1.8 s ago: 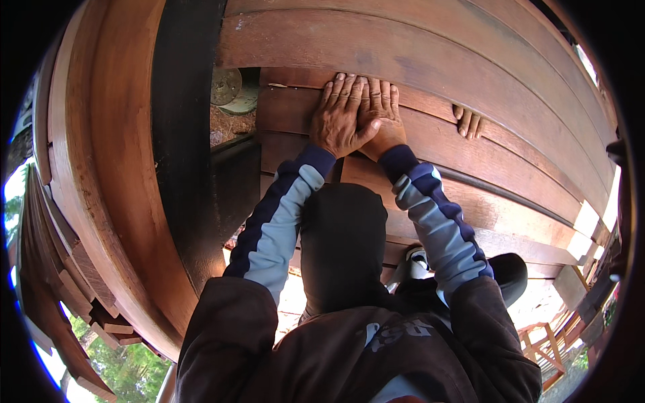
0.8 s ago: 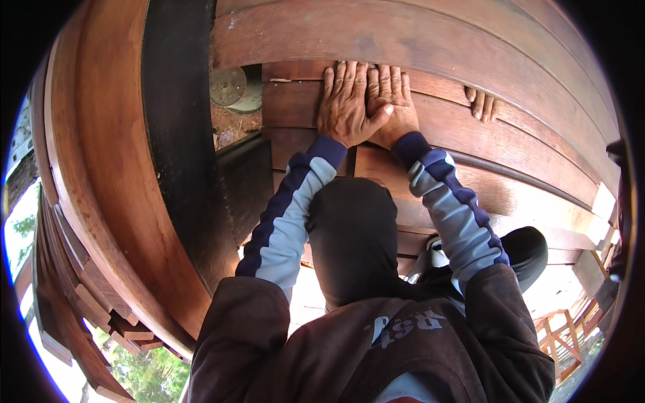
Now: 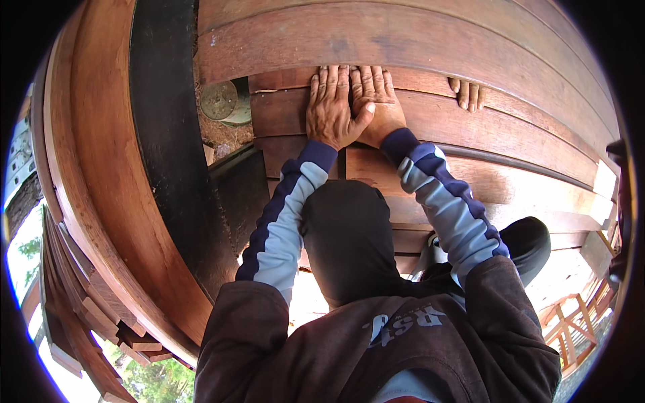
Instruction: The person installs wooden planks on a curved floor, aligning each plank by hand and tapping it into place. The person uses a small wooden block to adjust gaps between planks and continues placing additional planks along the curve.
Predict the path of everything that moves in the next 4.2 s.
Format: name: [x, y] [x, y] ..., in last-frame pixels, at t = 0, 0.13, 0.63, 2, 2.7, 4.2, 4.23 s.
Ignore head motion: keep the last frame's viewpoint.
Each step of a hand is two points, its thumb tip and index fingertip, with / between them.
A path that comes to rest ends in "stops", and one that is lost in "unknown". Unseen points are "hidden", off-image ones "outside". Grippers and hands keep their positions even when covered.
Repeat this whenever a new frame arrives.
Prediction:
right hand: [347, 105]/[352, 66] [347, 103]/[352, 66] [344, 106]/[351, 67] [330, 108]/[338, 70] [328, 104]/[337, 64] [350, 104]/[356, 69] [351, 103]/[356, 68]

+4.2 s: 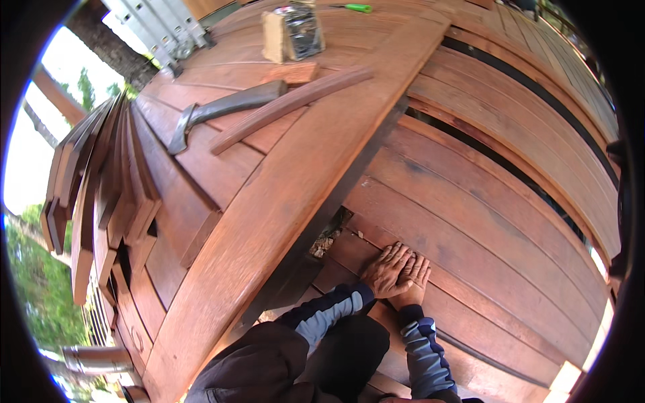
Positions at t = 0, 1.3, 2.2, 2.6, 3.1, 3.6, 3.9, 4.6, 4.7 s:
silver strip of nails: hidden hidden hidden hidden outside [469, 79] [505, 176] [505, 262] [505, 259]
left hand: [409, 283]/[408, 253] [414, 274]/[411, 250] [406, 280]/[404, 257] [408, 281]/[407, 259] [408, 280]/[406, 257] [405, 273]/[405, 250] stops
right hand: [392, 274]/[410, 254] [283, 14]/[290, 14] [283, 20]/[286, 17] [283, 16]/[284, 13] outside [474, 77]/[468, 79] [510, 176]/[506, 169] [507, 264]/[505, 259] [506, 261]/[504, 254]

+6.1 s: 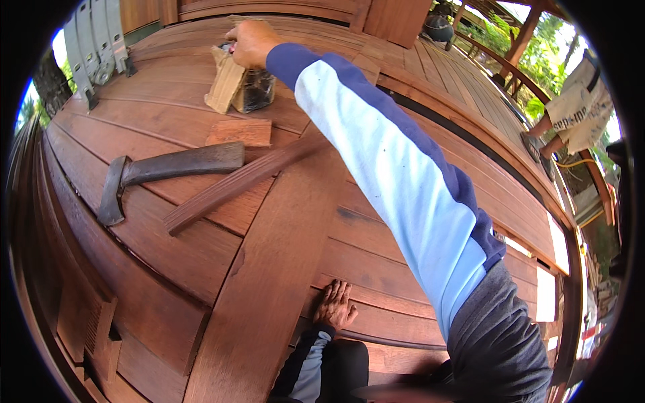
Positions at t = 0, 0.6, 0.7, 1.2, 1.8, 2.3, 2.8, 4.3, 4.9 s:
left hand: [354, 306]/[347, 284] [344, 303]/[342, 282] [342, 301]/[342, 279] [340, 298]/[340, 276] [347, 302]/[344, 277] [350, 305]/[347, 279] [350, 305]/[347, 279] [349, 308]/[346, 280] [347, 311]/[344, 284]
right hand: [232, 49]/[228, 39] [390, 319]/[390, 308] [390, 321]/[392, 309] [357, 298]/[370, 285] [356, 303]/[371, 287] [361, 303]/[376, 287] [362, 304]/[376, 287] [364, 305]/[377, 288] [361, 311]/[371, 294]

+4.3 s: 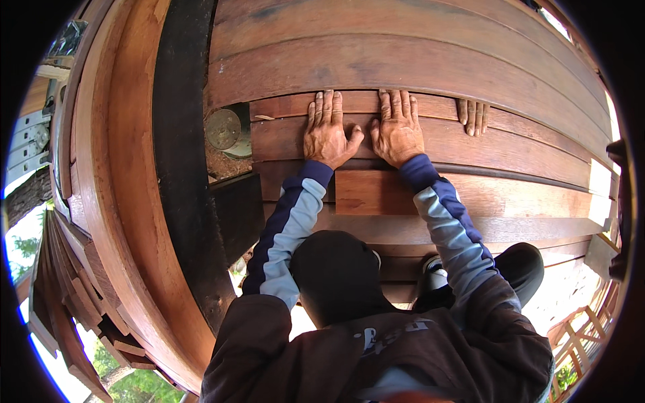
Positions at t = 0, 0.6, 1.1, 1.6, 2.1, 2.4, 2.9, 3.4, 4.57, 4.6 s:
small thin wooden shim: [263, 117] [263, 117] hidden hidden hidden hidden hidden hidden [235, 104] [230, 114]
right hand: [375, 119]/[385, 90] [376, 128]/[384, 101] [375, 129]/[384, 102] [377, 127]/[387, 100] [378, 122]/[388, 94] [381, 118]/[389, 90] [385, 113]/[392, 88] [388, 109]/[392, 87] [246, 123]/[254, 120] [246, 125]/[251, 122]

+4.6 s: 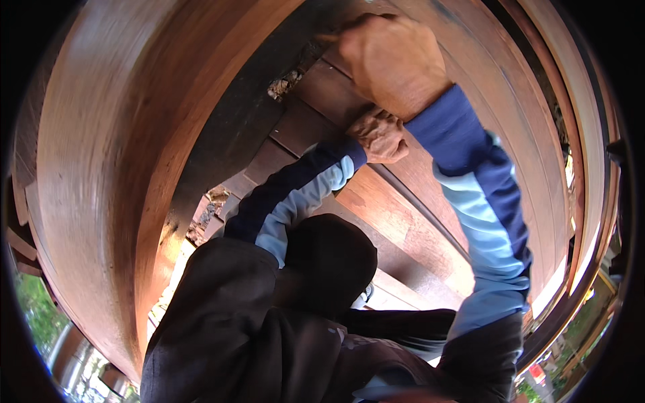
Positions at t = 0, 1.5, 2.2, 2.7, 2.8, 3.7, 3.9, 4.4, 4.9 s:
small thin wooden shim: [328, 38] [483, 250] [481, 247] [462, 214] [456, 206] [457, 309] [435, 320] [409, 321] [411, 317]
left hand: [402, 148]/[396, 138] [384, 128]/[399, 99] [385, 134]/[402, 104] [392, 138]/[405, 106] [393, 138]/[405, 106] [383, 120]/[397, 99] [384, 116]/[396, 99] [408, 228]/[440, 199] [408, 224]/[433, 193]
right hand: [356, 66]/[358, 68] [467, 248]/[462, 244] [463, 247]/[459, 244] [456, 232]/[459, 226] [452, 226]/[455, 217] [445, 304]/[443, 301] [425, 315]/[423, 312] [402, 313]/[403, 315] [404, 312]/[404, 313]

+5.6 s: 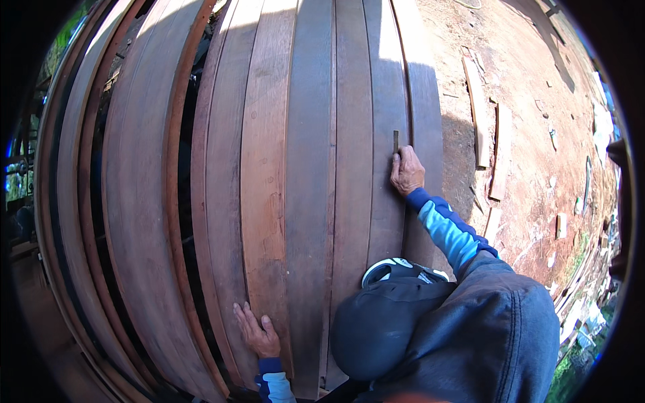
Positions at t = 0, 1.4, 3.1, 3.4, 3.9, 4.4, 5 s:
small thin wooden shim: [396, 143] [402, 138] [153, 269] stops
left hand: [265, 316]/[245, 305] [225, 304]/[208, 302] [224, 291]/[210, 293] [221, 291]/[208, 293] [223, 294]/[210, 297] [224, 302]/[211, 304] [230, 327]/[216, 323]
right hand: [397, 155]/[399, 152] [402, 151]/[404, 150] [156, 255]/[155, 252] [177, 254]/[174, 251] [249, 242]/[241, 233] [257, 256]/[249, 246] [282, 276]/[272, 262]

